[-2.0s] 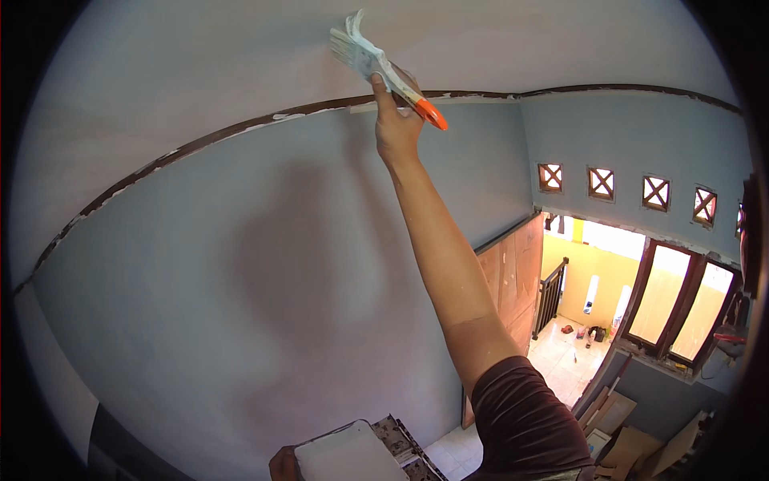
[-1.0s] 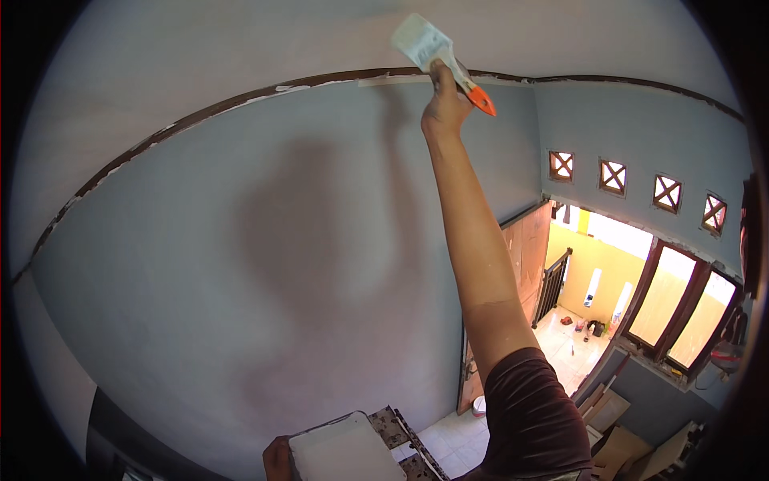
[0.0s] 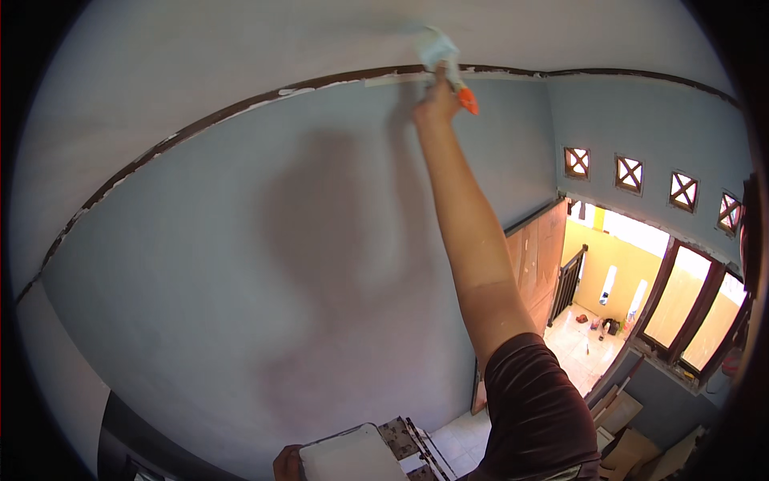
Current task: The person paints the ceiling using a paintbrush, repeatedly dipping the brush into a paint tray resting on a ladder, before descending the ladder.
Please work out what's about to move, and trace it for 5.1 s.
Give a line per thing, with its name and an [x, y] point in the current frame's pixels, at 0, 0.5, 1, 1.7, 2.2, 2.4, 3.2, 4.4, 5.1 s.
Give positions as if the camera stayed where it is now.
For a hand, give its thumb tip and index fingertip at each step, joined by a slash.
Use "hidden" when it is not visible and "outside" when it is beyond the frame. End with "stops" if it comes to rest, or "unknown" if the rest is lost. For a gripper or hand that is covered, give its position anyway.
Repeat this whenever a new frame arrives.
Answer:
paintbrush with orange-tipped handle: [448, 67] [411, 58] [464, 69] [441, 69] [433, 51] [411, 67] [555, 21] [468, 461] [470, 460]
right hand: [439, 61]/[442, 62] [412, 51]/[409, 51] [454, 63]/[455, 67] [435, 63]/[434, 65] [436, 54]/[427, 48] [413, 58]/[405, 56] [567, 47]/[559, 29] [467, 463]/[469, 458] [466, 463]/[469, 458]

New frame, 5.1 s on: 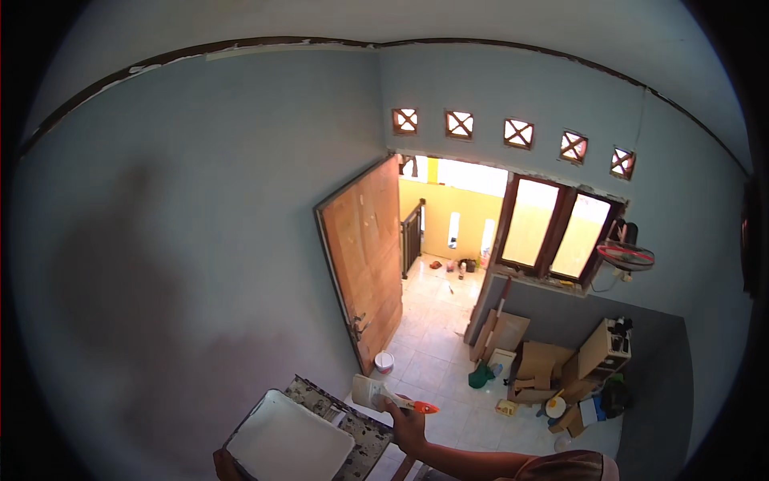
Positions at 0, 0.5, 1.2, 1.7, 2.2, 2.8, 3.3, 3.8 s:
paintbrush with orange-tipped handle: [389, 399] [386, 408] [378, 420] [355, 412] [354, 411] [391, 396] [402, 398] [404, 402]
left hand: [227, 454]/[234, 452] [228, 459]/[229, 455] [213, 453]/[216, 453] [207, 448]/[212, 449] unknown
right hand: [387, 403]/[386, 399] [400, 409]/[389, 401] [383, 410]/[373, 403] [377, 398]/[366, 389] [379, 401]/[366, 388] [380, 410]/[379, 394] [395, 406]/[395, 393] [395, 410]/[399, 396]

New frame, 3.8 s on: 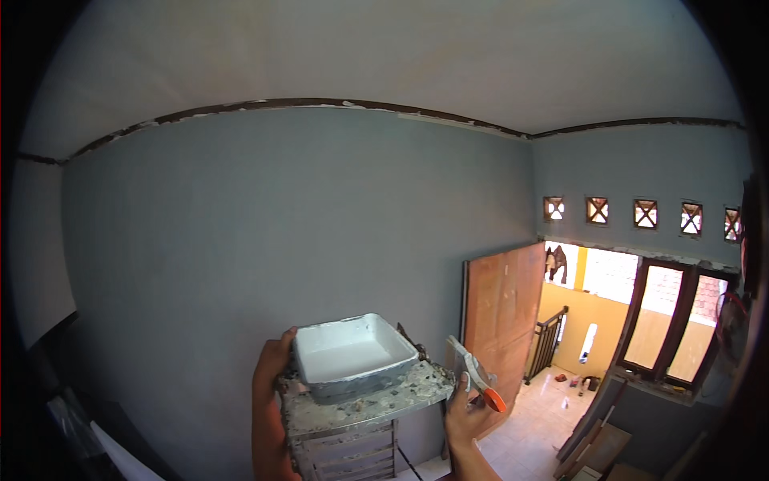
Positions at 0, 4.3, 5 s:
left hand: [291, 328]/[293, 351] [291, 322]/[301, 342] [285, 330]/[288, 332]

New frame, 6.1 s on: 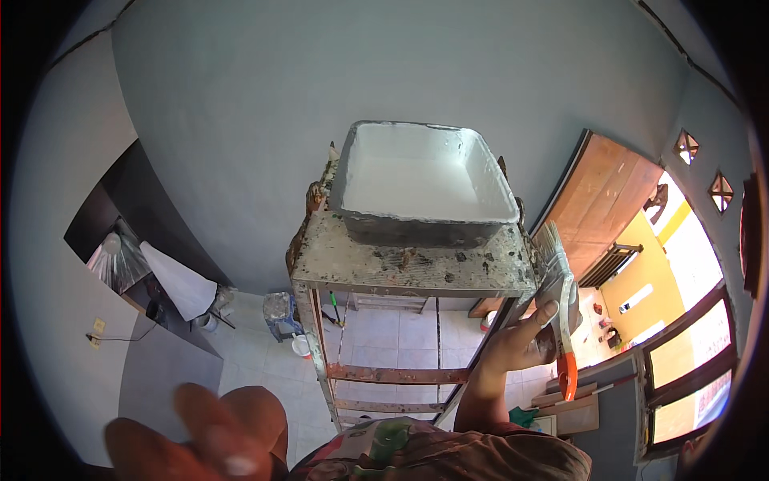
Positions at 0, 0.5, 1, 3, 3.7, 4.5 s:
paintbrush with orange-tipped handle: [562, 310] [564, 311] [566, 308] [578, 312] [581, 331] [576, 318]
left hand: outside outside [306, 480]/[311, 402] unknown
right hand: [553, 302]/[560, 296] [555, 302]/[562, 294] [555, 304]/[558, 296] [568, 309]/[537, 325] [573, 311]/[552, 324] [572, 323]/[581, 306]

